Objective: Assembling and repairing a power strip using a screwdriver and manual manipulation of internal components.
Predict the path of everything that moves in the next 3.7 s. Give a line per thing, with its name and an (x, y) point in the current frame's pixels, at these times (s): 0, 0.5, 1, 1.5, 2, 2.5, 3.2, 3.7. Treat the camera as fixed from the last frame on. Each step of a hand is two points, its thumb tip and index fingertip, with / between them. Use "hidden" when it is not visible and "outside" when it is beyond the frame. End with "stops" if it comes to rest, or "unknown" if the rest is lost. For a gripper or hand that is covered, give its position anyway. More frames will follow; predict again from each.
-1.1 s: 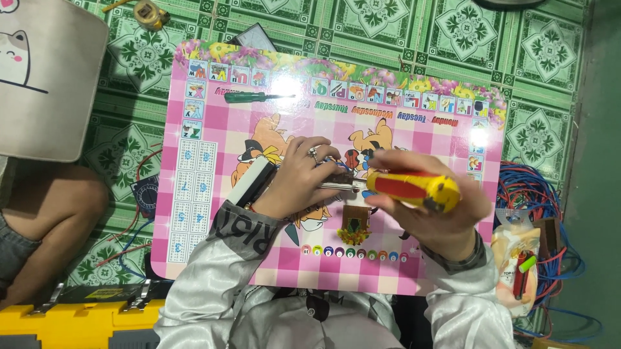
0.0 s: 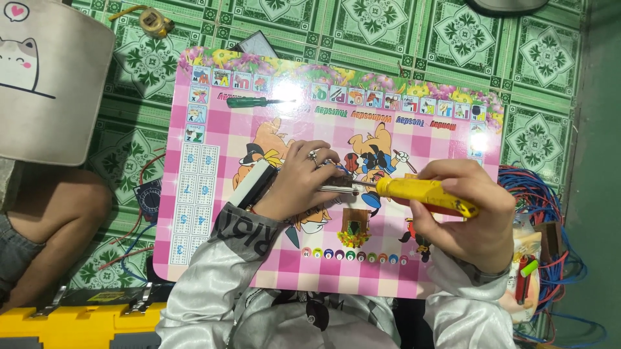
yellow and red screwdriver: (420, 193) (418, 190) (421, 182) (418, 216) (399, 133) (331, 132) (170, 193) (170, 193)
small green screwdriver: (254, 102) (254, 102) (254, 102) (254, 102) (254, 102) (254, 102) (242, 105) (381, 185)
left hand: (348, 192)/(336, 173) (348, 192)/(336, 173) (346, 191)/(336, 173) (343, 186)/(337, 173) (340, 191)/(336, 173) (343, 193)/(339, 172) (351, 187)/(349, 164) (350, 193)/(346, 167)
right hand: (413, 209)/(447, 185) (414, 202)/(446, 181) (407, 171)/(466, 160) (402, 219)/(431, 203) (400, 125)/(430, 112) (342, 119)/(344, 106) (242, 119)/(225, 97) (388, 185)/(407, 168)

